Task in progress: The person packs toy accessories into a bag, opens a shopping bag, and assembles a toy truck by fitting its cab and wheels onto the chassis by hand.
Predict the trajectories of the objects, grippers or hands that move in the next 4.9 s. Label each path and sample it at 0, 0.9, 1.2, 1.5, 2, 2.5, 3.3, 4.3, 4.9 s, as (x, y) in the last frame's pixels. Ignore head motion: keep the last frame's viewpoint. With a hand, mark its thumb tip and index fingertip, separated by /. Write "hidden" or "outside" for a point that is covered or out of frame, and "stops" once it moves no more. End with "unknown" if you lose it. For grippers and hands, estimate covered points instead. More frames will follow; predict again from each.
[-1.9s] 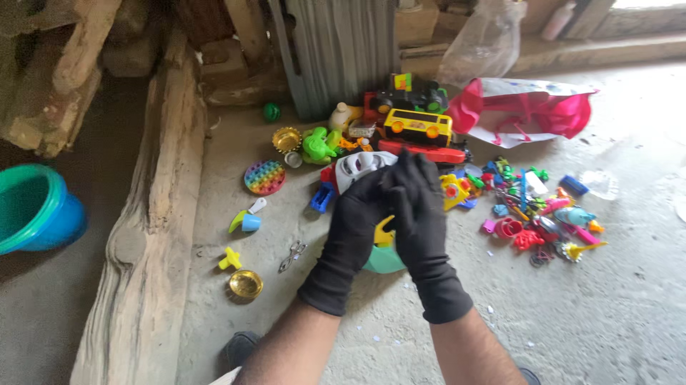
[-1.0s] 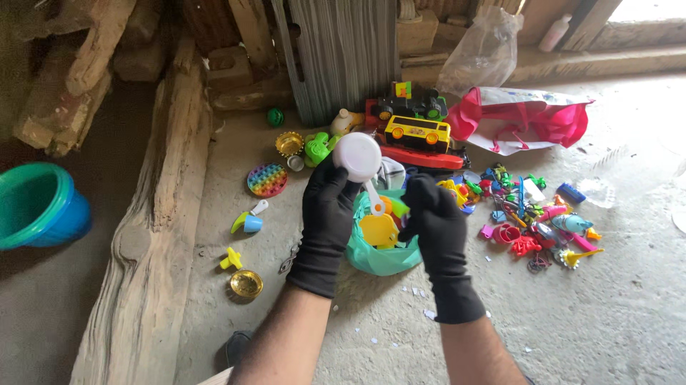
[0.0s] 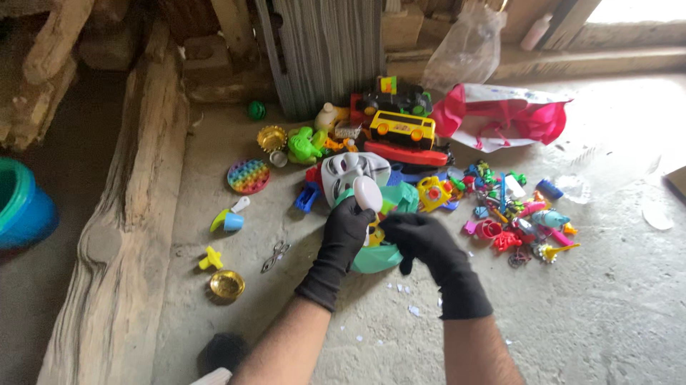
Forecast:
white toy frying pan: (368, 196) (376, 224) hidden hidden hidden hidden hidden hidden hidden
small blue toy cup: (233, 221) (233, 221) (233, 221) (233, 221) (233, 221) (233, 221) (239, 223) (350, 177) (379, 196)
black cloth: (399, 228) (430, 206) (427, 205) (416, 204) (394, 201) (359, 193) (340, 189) (370, 168) (400, 184)
left hand: (374, 210)/(372, 206) (365, 223)/(364, 202) (370, 215)/(370, 198) (375, 213)/(372, 195) (371, 207)/(365, 190) (324, 203)/(316, 191) (254, 234)/(246, 229) (358, 195)/(347, 187) (372, 203)/(370, 188)
right hand: (391, 227)/(383, 227) (428, 200)/(420, 205) (424, 200)/(416, 201) (414, 201)/(406, 203) (393, 198)/(384, 194) (363, 193)/(355, 188) (344, 189)/(338, 182) (360, 186)/(370, 155) (399, 187)/(393, 175)

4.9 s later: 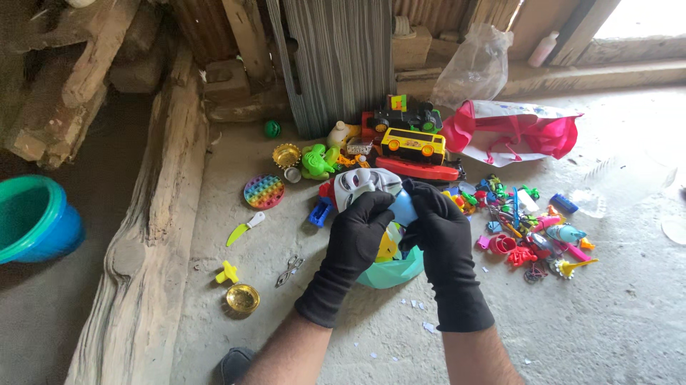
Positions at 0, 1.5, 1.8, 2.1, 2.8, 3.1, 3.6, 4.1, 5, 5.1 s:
small blue toy cup: (402, 207) (392, 210) (398, 217) (397, 214) (394, 208) (395, 210) (393, 225) (389, 213) (396, 218) (405, 231)
left hand: (392, 215)/(390, 200) (403, 220)/(390, 194) (402, 230)/(402, 190) (400, 228)/(396, 187) (407, 219)/(385, 186) (404, 221)/(388, 189) (414, 240)/(400, 195) (400, 227)/(390, 194) (402, 232)/(399, 193) (408, 249)/(417, 210)
right hand: (419, 200)/(412, 188) (426, 198)/(416, 186) (422, 200)/(412, 186) (423, 199)/(413, 184) (421, 214)/(425, 193) (431, 208)/(431, 193) (400, 213)/(401, 191) (442, 198)/(426, 192) (423, 212)/(425, 186) (407, 224)/(405, 197)

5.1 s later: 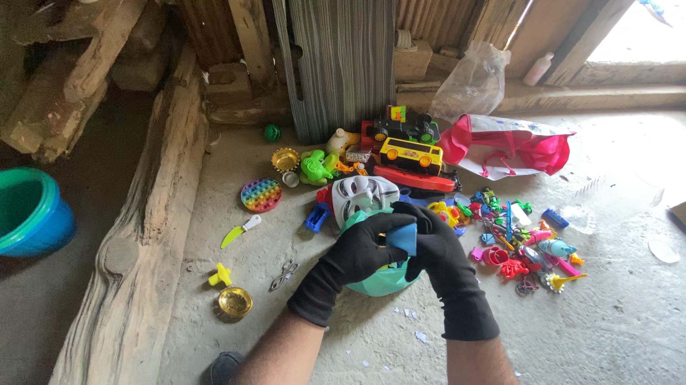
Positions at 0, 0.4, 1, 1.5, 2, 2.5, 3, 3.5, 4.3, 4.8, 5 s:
small blue toy cup: (402, 238) (396, 232) (386, 227) (387, 224) (394, 243) (397, 213) (401, 210) (400, 210) (384, 222) (374, 231) (368, 247)
black cloth: (415, 216) (417, 219) (413, 225) (417, 225) (421, 220) (422, 204) (433, 209) (425, 208) (435, 214) stops
left hand: (403, 257)/(412, 219) (402, 253)/(407, 217) (393, 247)/(394, 212) (398, 241)/(392, 206) (396, 239)/(385, 228) (388, 219)/(388, 221) (393, 225)/(391, 220) (392, 225)/(391, 215) (382, 226)/(375, 222) (375, 241)/(371, 235) (364, 249)/(364, 247)
right hand: (402, 233)/(400, 206) (402, 235)/(397, 212) (406, 236)/(396, 237) (403, 233)/(398, 228) (411, 224)/(406, 219) (418, 213)/(408, 197) (424, 207)/(420, 201) (410, 216)/(408, 201) (428, 215)/(423, 208) (428, 219)/(423, 214) (424, 224)/(424, 214)

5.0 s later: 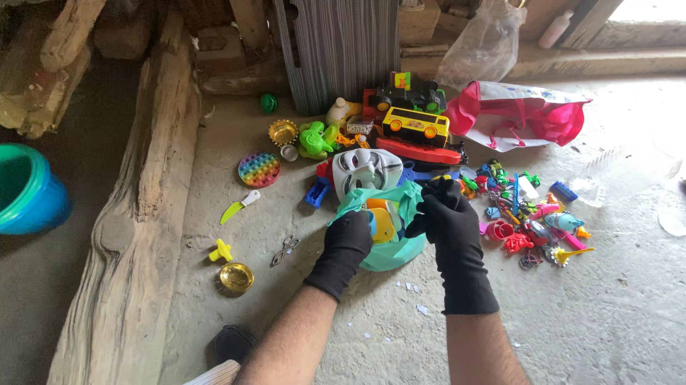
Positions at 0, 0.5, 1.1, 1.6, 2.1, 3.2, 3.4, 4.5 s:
small blue toy cup: (370, 224) (366, 231) (362, 239) hidden hidden hidden hidden hidden
toy knife with green blade and white handle: (240, 205) (240, 205) (240, 205) (240, 205) (240, 205) (240, 205) (240, 205) (290, 169)
black cloth: (441, 194) (432, 207) (441, 215) (446, 216) (451, 215) (363, 191) (359, 187) (378, 174)
left hand: (366, 225)/(366, 223) (387, 225)/(384, 209) (419, 242)/(427, 222) (392, 213)/(386, 215) (394, 233)/(397, 226) (302, 211)/(291, 197) (269, 217)/(260, 204) (294, 169)/(286, 170)
right hand: (430, 200)/(430, 190) (423, 208)/(417, 206) (432, 215)/(428, 213) (436, 218)/(435, 212) (439, 215)/(439, 210) (366, 205)/(357, 181) (359, 200)/(352, 180) (376, 184)/(371, 166)

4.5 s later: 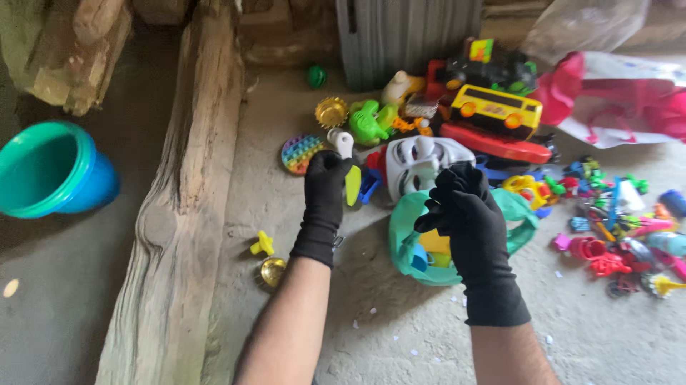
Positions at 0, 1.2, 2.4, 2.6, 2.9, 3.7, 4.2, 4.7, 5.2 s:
toy knife with green blade and white handle: (348, 166) (501, 230) (506, 222) (501, 221) (489, 235) (498, 255) (524, 265) (522, 242) (531, 212)
black cloth: (460, 183) (542, 210) (528, 196) (504, 194) (487, 198) (501, 209) (518, 219) (557, 221) (501, 209)
left hand: (350, 161)/(341, 162) (486, 225)/(486, 211) (488, 222)/(491, 194) (486, 222)/(492, 194) (478, 229)/(494, 200) (485, 225)/(488, 223) (509, 258)/(516, 245) (492, 246)/(496, 220) (478, 232)/(485, 204)
right hand: (457, 196)/(451, 171) (529, 219)/(526, 197) (518, 221)/(528, 181) (494, 226)/(504, 182) (477, 228)/(481, 198) (484, 231)/(502, 204) (505, 230)/(498, 219) (550, 216)/(544, 201) (519, 211)/(504, 185)

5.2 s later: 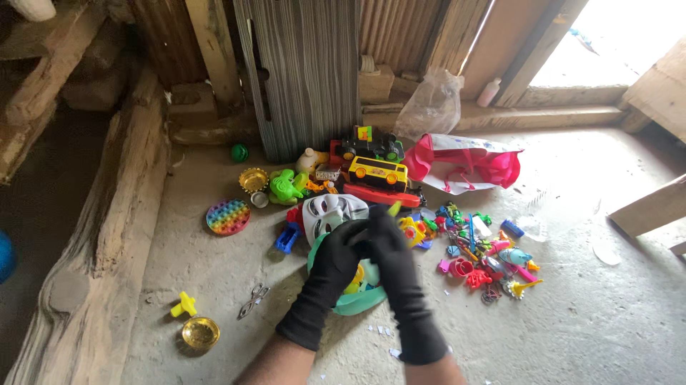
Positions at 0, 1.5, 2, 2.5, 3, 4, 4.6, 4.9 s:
toy knife with green blade and white handle: (388, 217) (385, 231) (370, 219) (366, 217) (369, 215) (372, 216) (359, 204) (355, 206)
black cloth: (378, 225) (424, 225) (416, 223) (407, 228) (404, 227) (391, 234) (375, 229) (381, 233)
left hand: (367, 244)/(369, 224) (372, 240)/(376, 229) (359, 235)/(361, 218) (354, 238)/(361, 214) (358, 235)/(365, 220) (366, 230)/(365, 231) (352, 217)/(351, 220) (349, 218)/(348, 218)
right hand: (388, 223)/(378, 209) (418, 230)/(420, 212) (422, 240)/(417, 204) (408, 231)/(406, 206) (403, 248)/(400, 212) (402, 225)/(392, 223) (402, 227)/(391, 223) (408, 227)/(400, 224)

